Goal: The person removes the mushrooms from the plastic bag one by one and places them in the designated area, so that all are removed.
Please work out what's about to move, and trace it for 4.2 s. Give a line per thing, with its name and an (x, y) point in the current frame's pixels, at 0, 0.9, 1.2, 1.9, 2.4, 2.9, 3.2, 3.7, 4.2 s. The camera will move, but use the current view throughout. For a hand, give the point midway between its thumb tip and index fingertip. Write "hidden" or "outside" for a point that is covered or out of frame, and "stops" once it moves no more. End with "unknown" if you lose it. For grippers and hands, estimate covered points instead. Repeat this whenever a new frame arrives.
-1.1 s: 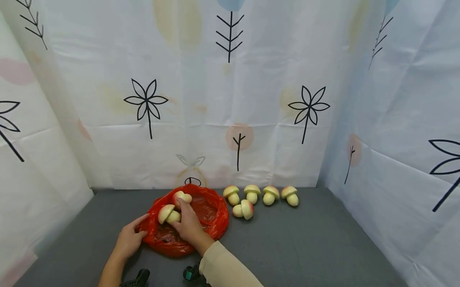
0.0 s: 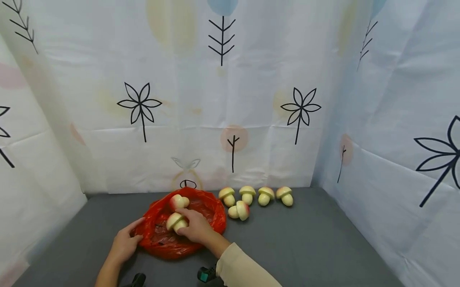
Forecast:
cream toy mushroom with reddish cap: (177, 222) (186, 226) (192, 225) (213, 206) (237, 188) (252, 185) (257, 189) (260, 198) (260, 207)
right hand: (175, 222) (184, 225) (191, 224) (215, 206) (239, 189) (254, 186) (258, 188) (261, 197) (259, 206)

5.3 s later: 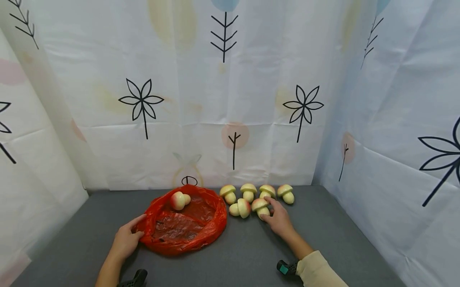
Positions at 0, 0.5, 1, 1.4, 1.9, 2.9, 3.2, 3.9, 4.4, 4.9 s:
right hand: (262, 207) (262, 208) (263, 207) (266, 209) (265, 210) (238, 209) (226, 207) (204, 200) (193, 198) (182, 201)

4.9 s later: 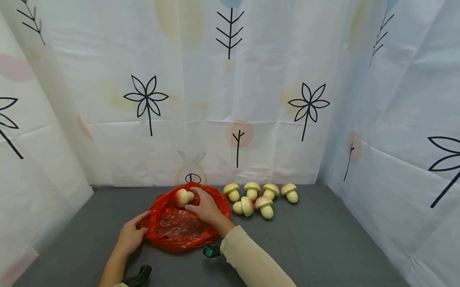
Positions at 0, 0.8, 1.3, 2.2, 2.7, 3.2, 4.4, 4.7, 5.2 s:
cream toy mushroom with reddish cap: (184, 197) (182, 198) (179, 202) (178, 206) (178, 208) (180, 213) (190, 222) (199, 214) (216, 201)
right hand: (186, 198) (180, 201) (177, 206) (173, 209) (173, 210) (176, 216) (186, 222) (196, 214) (215, 201)

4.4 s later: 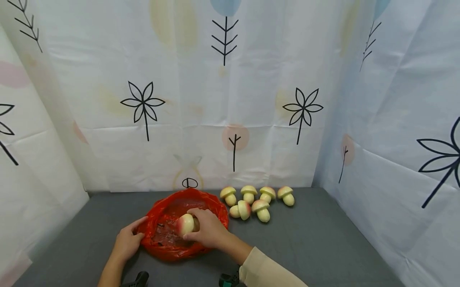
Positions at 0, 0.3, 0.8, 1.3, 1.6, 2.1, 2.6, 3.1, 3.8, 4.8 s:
cream toy mushroom with reddish cap: (186, 226) (195, 218) (213, 204) (226, 198) (235, 196) (247, 195) (261, 197) (270, 203) (279, 213) (283, 216)
right hand: (183, 226) (192, 218) (211, 205) (225, 199) (233, 196) (247, 195) (263, 196) (272, 202) (279, 212) (284, 216)

